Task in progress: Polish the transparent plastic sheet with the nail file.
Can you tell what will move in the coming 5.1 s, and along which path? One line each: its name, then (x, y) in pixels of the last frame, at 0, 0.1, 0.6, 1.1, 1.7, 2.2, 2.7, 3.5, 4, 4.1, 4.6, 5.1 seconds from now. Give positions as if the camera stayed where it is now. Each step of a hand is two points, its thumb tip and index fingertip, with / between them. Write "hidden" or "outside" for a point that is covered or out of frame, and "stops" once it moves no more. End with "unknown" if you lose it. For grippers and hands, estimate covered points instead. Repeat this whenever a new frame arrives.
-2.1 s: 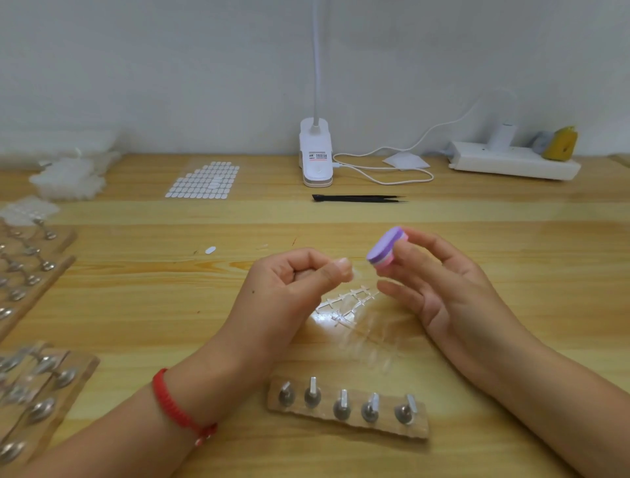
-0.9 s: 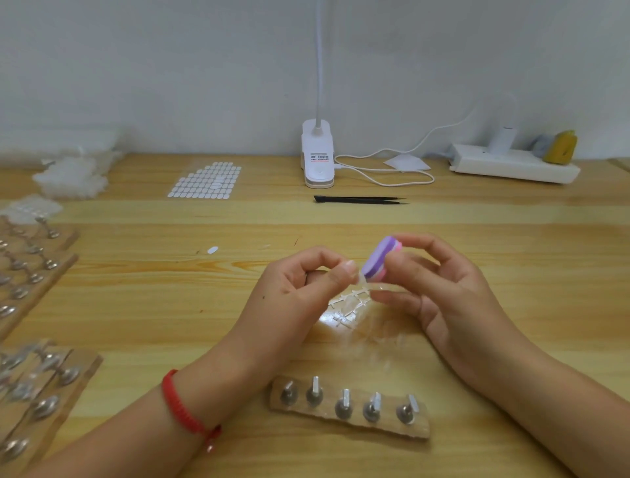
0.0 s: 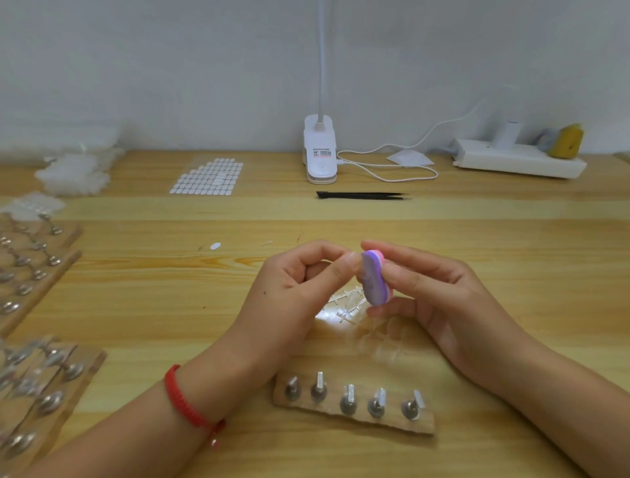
purple and pink nail buffer: (375, 278) (377, 282) (372, 271) (363, 286) (374, 259) (373, 261) (373, 268) (368, 273) (363, 281) (364, 278) (376, 261) (370, 273)
clear plastic nail tip: (362, 268) (354, 263) (367, 267) (355, 260) (356, 261) (352, 259) (347, 255) (354, 262) (354, 264) (354, 264) (351, 264) (352, 257)
left hand: (362, 255)/(369, 272) (354, 250)/(359, 267) (371, 251)/(370, 270) (352, 249)/(357, 266) (356, 252)/(360, 269) (356, 249)/(359, 266) (353, 241)/(351, 264) (368, 251)/(356, 274) (355, 255)/(355, 276) (353, 253)/(354, 276) (348, 248)/(351, 273) (351, 249)/(356, 268)
right hand: (383, 274)/(357, 244) (386, 273)/(358, 252) (389, 267)/(362, 244) (378, 286)/(368, 261) (376, 285)/(384, 253) (380, 290)/(385, 255) (383, 276)/(381, 255) (379, 277)/(375, 257) (376, 286)/(373, 261) (375, 286)/(370, 261) (393, 270)/(392, 253) (380, 281)/(388, 259)

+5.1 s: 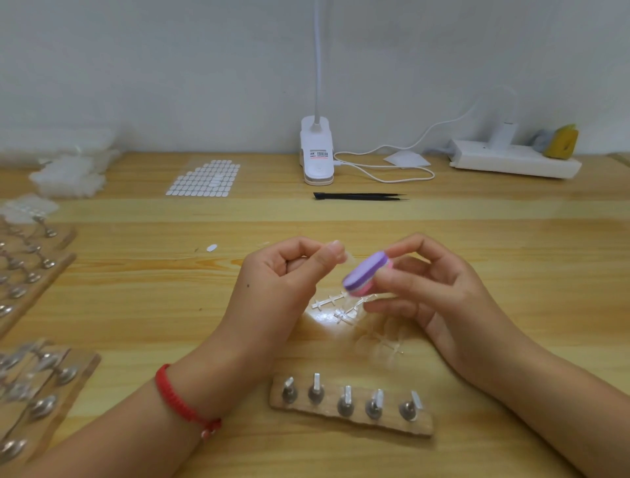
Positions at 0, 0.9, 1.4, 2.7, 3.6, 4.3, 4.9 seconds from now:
purple and pink nail buffer: (366, 273) (369, 283) (376, 277) (373, 267) (378, 259) (364, 304) (377, 272)
clear plastic nail tip: (348, 257) (362, 271) (352, 259) (364, 264) (356, 266) (346, 263) (361, 276)
left hand: (347, 249)/(353, 267) (361, 260)/(360, 289) (350, 251)/(343, 274) (362, 255)/(368, 263) (355, 255)/(358, 275) (349, 253)/(346, 273) (361, 263)/(358, 287)
right hand: (377, 281)/(384, 258) (375, 276)/(358, 255) (389, 271)/(361, 252) (393, 270)/(380, 242) (385, 273)/(387, 254) (365, 297)/(347, 275) (380, 269)/(365, 249)

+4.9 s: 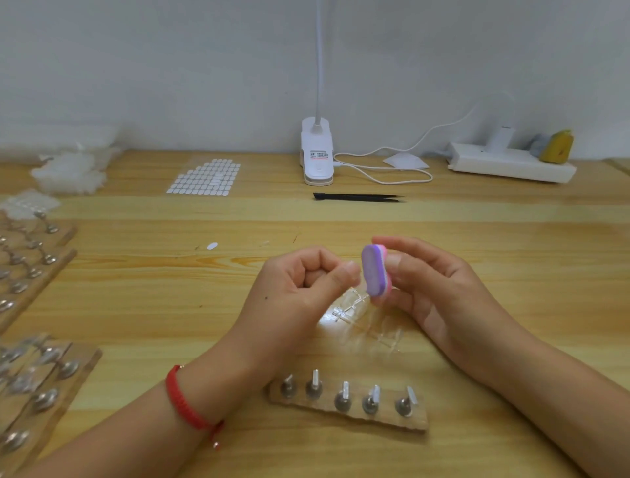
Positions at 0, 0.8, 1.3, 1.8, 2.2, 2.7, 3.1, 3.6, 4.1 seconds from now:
purple and pink nail buffer: (375, 271) (373, 283) (364, 284) (358, 284) (368, 287) (371, 280) (375, 282) (371, 273) (372, 268)
clear plastic nail tip: (360, 275) (364, 274) (358, 269) (354, 269) (361, 270) (360, 272) (349, 264) (355, 260) (342, 247)
left hand: (360, 262)/(357, 286) (368, 263)/(364, 284) (358, 255)/(354, 278) (354, 252)/(357, 273) (357, 254)/(345, 276) (357, 254)/(348, 276) (348, 250)/(336, 273) (353, 248)/(353, 266) (340, 233)/(350, 246)
right hand: (378, 269)/(365, 249) (380, 280)/(362, 257) (374, 284)/(368, 265) (373, 288)/(373, 272) (373, 290)/(377, 270) (381, 283)/(386, 270) (383, 286)/(389, 266) (385, 277)/(390, 260) (378, 284)/(387, 256)

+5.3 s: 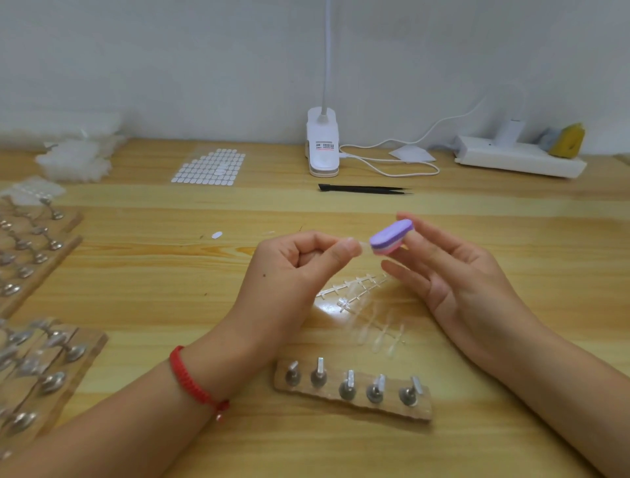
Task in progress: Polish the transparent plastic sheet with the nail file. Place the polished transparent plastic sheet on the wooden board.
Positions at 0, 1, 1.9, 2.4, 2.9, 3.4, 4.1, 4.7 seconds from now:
purple and pink nail buffer: (391, 237) (383, 259) (369, 260) (365, 274) (418, 251) (491, 387) (439, 322) hidden
clear plastic nail tip: (364, 247) (356, 253) (360, 249) (356, 252) (360, 257) (343, 239) (344, 239) (353, 236)
wooden board with five metal nail stands: (351, 391) (351, 391) (351, 391) (351, 391) (351, 391) (351, 391) (351, 391) (380, 399)
plastic sprue of clear nail tips: (371, 321) (371, 321) (371, 321) (371, 321) (371, 321) (371, 321) (361, 315) (359, 312)
left hand: (362, 240)/(362, 253) (353, 240)/(356, 258) (357, 238)/(367, 248) (357, 240)/(363, 256) (367, 252)/(367, 268) (336, 226)/(352, 246) (336, 227)/(349, 248) (351, 231)/(360, 232)
right hand: (408, 241)/(388, 219) (381, 266)/(375, 232) (386, 264)/(382, 248) (384, 267)/(374, 248) (421, 242)/(418, 225) (436, 431)/(413, 413) (425, 314)/(350, 283) (417, 392)/(382, 357)

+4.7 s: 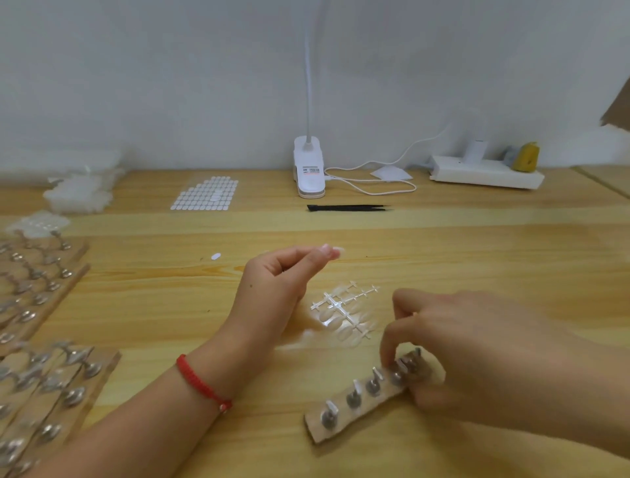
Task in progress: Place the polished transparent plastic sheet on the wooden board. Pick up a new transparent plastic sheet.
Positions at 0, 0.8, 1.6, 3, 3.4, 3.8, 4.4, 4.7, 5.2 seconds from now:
purple and pink nail buffer: hidden hidden (467, 256) (427, 277) stops
clear plastic nail tip: (338, 250) (340, 252) (395, 230) (331, 350) (333, 356) stops
wooden board with five metal nail stands: (370, 394) (377, 376) (378, 369) stops
left hand: (335, 246)/(344, 247) (333, 243)/(346, 246) (389, 231)/(404, 222) (350, 372)/(334, 342) (352, 376)/(334, 358) (351, 377)/(331, 359) (344, 349)/(326, 286) (344, 312)/(337, 297) (345, 301)/(337, 275)
right hand: (402, 384)/(370, 356) (418, 396)/(398, 351) (401, 261)/(382, 241) (392, 256)/(380, 252) stops

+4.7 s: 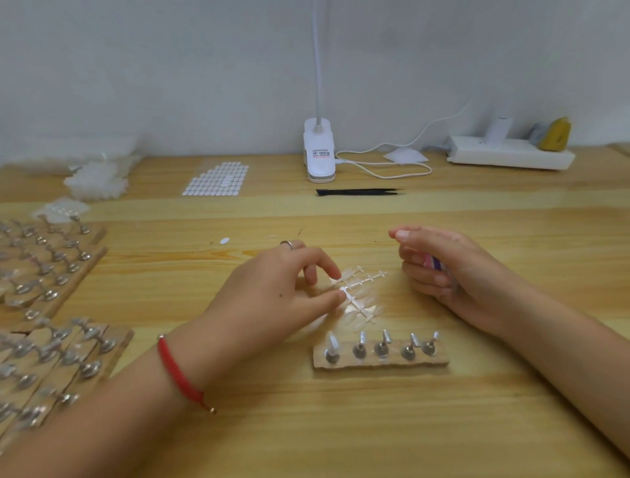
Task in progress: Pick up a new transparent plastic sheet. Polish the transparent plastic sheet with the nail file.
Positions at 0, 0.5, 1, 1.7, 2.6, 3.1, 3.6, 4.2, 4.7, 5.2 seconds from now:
purple and pink nail buffer: (434, 262) (433, 263) (428, 261) (424, 249) (422, 252) (404, 264) (374, 262) (365, 267) stops
plastic sprue of clear nail tips: (353, 301) (353, 298) (353, 291) (373, 264) (377, 266) (355, 302) stops
clear plastic nail tip: hidden hidden hidden (356, 250) (357, 255) (341, 244) (344, 247) (355, 264) stops
left hand: (348, 296)/(342, 281) (349, 286)/(343, 259) (348, 276)/(342, 257) (355, 257)/(332, 235) (352, 260)/(348, 267) (338, 245)/(335, 258) (346, 247)/(345, 254) (356, 254)/(355, 266) (357, 262)/(355, 276) (360, 261)/(347, 279)
right hand: (395, 241)/(386, 239) (396, 241)/(385, 239) (395, 243)/(381, 237) (376, 252)/(363, 231) (379, 260)/(377, 243) (352, 274)/(352, 242) (374, 259)/(359, 218) (371, 269)/(348, 240) stops

